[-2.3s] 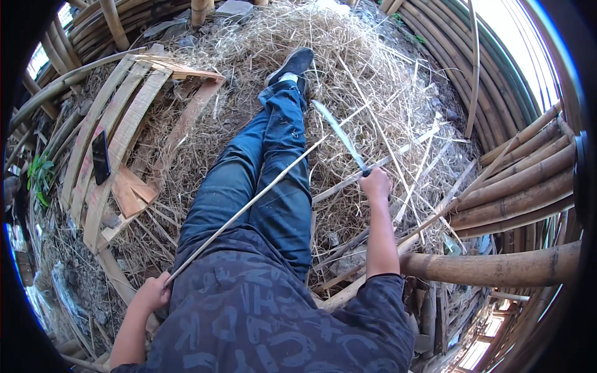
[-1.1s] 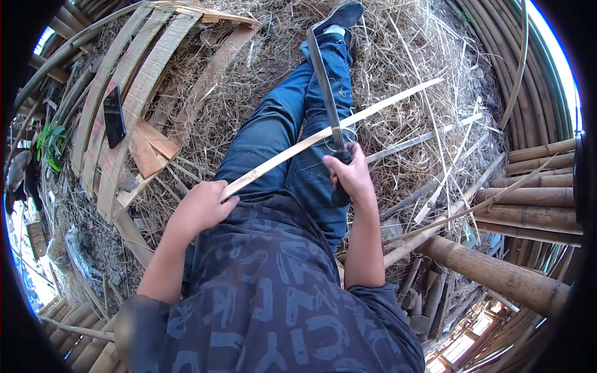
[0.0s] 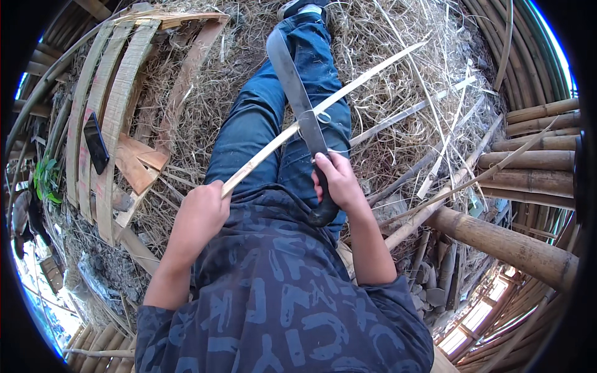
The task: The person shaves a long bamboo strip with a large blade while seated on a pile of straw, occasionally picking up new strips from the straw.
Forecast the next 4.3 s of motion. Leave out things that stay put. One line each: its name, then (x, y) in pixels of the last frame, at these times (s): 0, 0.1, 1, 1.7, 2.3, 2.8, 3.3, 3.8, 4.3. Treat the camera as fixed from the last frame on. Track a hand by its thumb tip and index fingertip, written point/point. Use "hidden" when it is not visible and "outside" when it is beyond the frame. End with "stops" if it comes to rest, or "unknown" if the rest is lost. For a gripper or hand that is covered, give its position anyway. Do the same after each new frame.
machete with black handle: (306, 119) (313, 106) (364, 110) (363, 110) (341, 114) (356, 110) (320, 120) (325, 116) (271, 144)
long pale bamboo strip: (315, 112) (313, 114) (318, 116) (315, 112) (312, 114) (313, 109) (306, 108) (312, 105) (314, 94)
left hand: (227, 190)/(219, 196) (225, 193)/(216, 199) (233, 193)/(224, 201) (228, 186)/(221, 189) (227, 183)/(220, 187) (229, 178)/(222, 181) (225, 173)/(217, 176) (231, 167)/(224, 171) (228, 161)/(220, 166)
right hand: (319, 153)/(317, 163) (327, 138)/(324, 150) (365, 128)/(359, 138) (362, 129)/(357, 138) (346, 141)/(341, 150) (356, 132)/(348, 140) (340, 149)/(336, 158) (328, 147)/(322, 153) (297, 169)/(296, 174)

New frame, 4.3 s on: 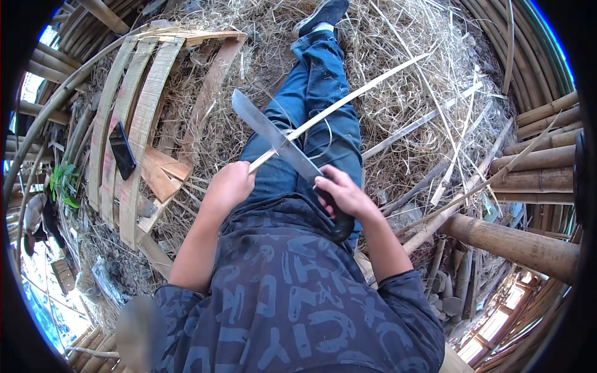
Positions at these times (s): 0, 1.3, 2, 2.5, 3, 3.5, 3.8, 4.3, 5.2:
machete with black handle: (293, 155) (313, 117) (401, 116) (440, 140) (339, 97) (337, 111) (357, 117) (342, 119) (282, 146)
long pale bamboo strip: (331, 109) (337, 114) (329, 118) (323, 120) (329, 115) (320, 121) (319, 121) (342, 118) (355, 117)
left hand: (252, 170)/(244, 175) (268, 173)/(251, 179) (266, 174)/(249, 183) (290, 160)/(285, 136) (277, 167)/(272, 167) (199, 226)/(192, 236) (232, 194)/(215, 184) (264, 192)/(248, 185) (275, 192)/(260, 202)
right hand: (316, 178)/(315, 183) (294, 153)/(298, 143) (378, 148)/(385, 147) (419, 167)/(444, 157) (340, 139)/(360, 115) (336, 151)/(355, 129) (352, 159)/(373, 138) (350, 163)/(360, 155) (322, 180)/(330, 168)

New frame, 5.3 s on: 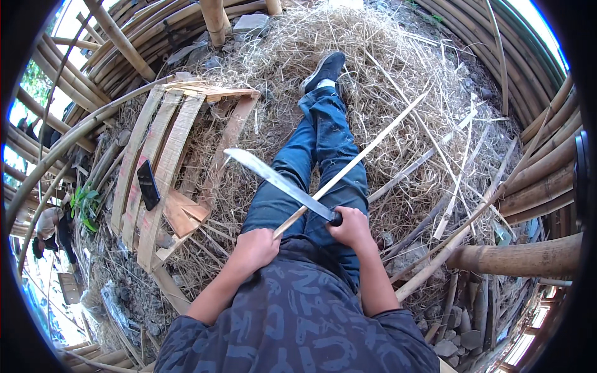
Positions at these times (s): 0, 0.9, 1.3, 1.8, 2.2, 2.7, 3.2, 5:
machete with black handle: (291, 189) (311, 186) (366, 165) (315, 169) (299, 180) (331, 169) (338, 155) (334, 169)
long pale bamboo strip: (351, 165) (349, 168) (350, 167) (343, 168) (347, 170) (348, 170) (349, 169) (341, 174)
left hand: (281, 233)/(269, 242) (283, 237)/(272, 245) (278, 242)/(269, 250) (275, 235)/(267, 242) (279, 238)/(271, 245) (276, 243)/(268, 249) (273, 243)/(265, 249) (261, 258)/(252, 267)
right hand: (327, 222)/(335, 212) (343, 217)/(351, 215) (378, 206)/(384, 212) (341, 204)/(350, 201) (337, 207)/(343, 205) (361, 197)/(370, 196) (364, 184)/(372, 187) (369, 183)/(374, 182)

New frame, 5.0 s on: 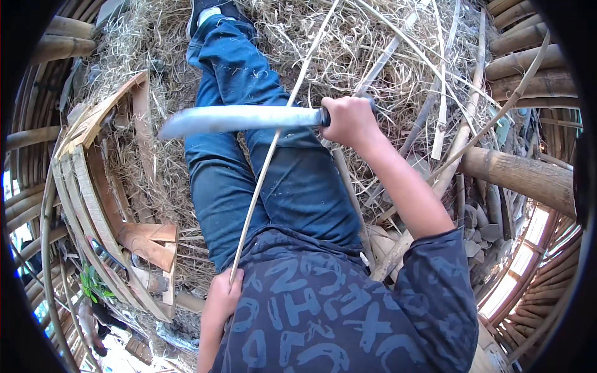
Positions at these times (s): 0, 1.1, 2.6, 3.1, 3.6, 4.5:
machete with black handle: (271, 117) (291, 47) (226, 200) (244, 169) (246, 141) (247, 130)
long pale bamboo strip: (278, 133) (275, 124) (265, 161) (262, 166) (264, 154) (273, 158)
left hand: (240, 272)/(239, 281) (239, 275)/(234, 286) (240, 258)/(241, 275) (238, 261)/(238, 276) (237, 265)/(235, 282) (243, 271)/(242, 281)
right hand: (326, 117)/(333, 113) (330, 92)/(337, 90) (293, 207)/(301, 197) (310, 189)/(318, 179) (303, 177)/(318, 168) (316, 145)/(322, 135)

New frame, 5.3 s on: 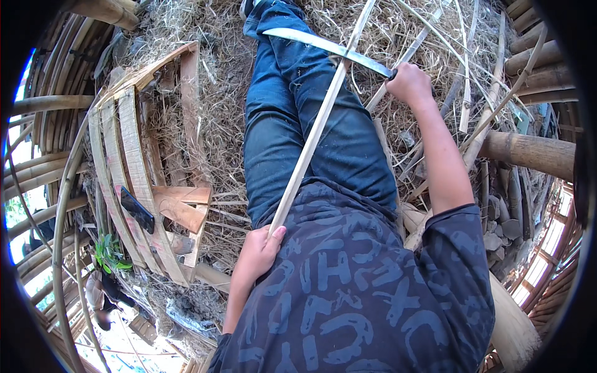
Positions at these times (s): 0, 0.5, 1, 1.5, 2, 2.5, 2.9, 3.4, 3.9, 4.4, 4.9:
machete with black handle: (340, 51) (294, 107) (310, 93) (344, 31) (267, 142) (263, 188) (279, 159) (340, 72) (284, 141) (295, 114) (310, 67)
long pale bamboo strip: (324, 112) (314, 111) (315, 110) (321, 105) (319, 105) (320, 109) (318, 112) (325, 107) (320, 104) (323, 96) (320, 98)
left hand: (282, 227)/(278, 241) (268, 231)/(268, 249) (269, 239)/(267, 255) (269, 241)/(266, 255) (269, 233)/(266, 248) (274, 222)/(276, 242) (276, 224)/(275, 242) (275, 228)/(274, 246) (274, 231)/(271, 247) (274, 229)/(273, 244) (272, 229)/(271, 241)
right hand: (393, 80)/(400, 78) (345, 112)/(349, 103) (365, 92)/(368, 87) (382, 69)/(389, 68) (321, 146)/(326, 138) (318, 187)/(322, 176) (342, 157)/(347, 149) (393, 107)/(398, 105) (337, 138)/(345, 126) (351, 112)/(356, 105) (360, 101)/(367, 99)

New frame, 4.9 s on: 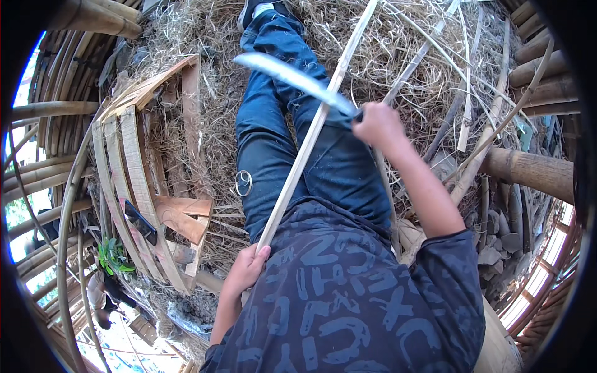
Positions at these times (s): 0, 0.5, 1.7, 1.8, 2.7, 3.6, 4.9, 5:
machete with black handle: (310, 86) (362, 54) (344, 72) (326, 89) (328, 95) (332, 96) (306, 112) (306, 107)
black smartphone: (141, 223) (141, 223) (141, 223) (141, 223) (126, 213) (121, 206) (136, 210) (136, 207)
left hand: (268, 246)/(268, 256) (270, 249)/(271, 263) (250, 235)/(239, 228) (198, 224)/(187, 219) (145, 203)/(119, 214) (145, 192)/(108, 218) (140, 203)/(123, 219) (141, 202)/(122, 217)
right hand: (358, 122)/(366, 119) (393, 97)/(400, 96) (380, 123)/(385, 122) (361, 141)/(369, 138) (362, 138)/(370, 140) (365, 137)/(371, 142) (347, 156)/(351, 145) (346, 153)/(351, 142)

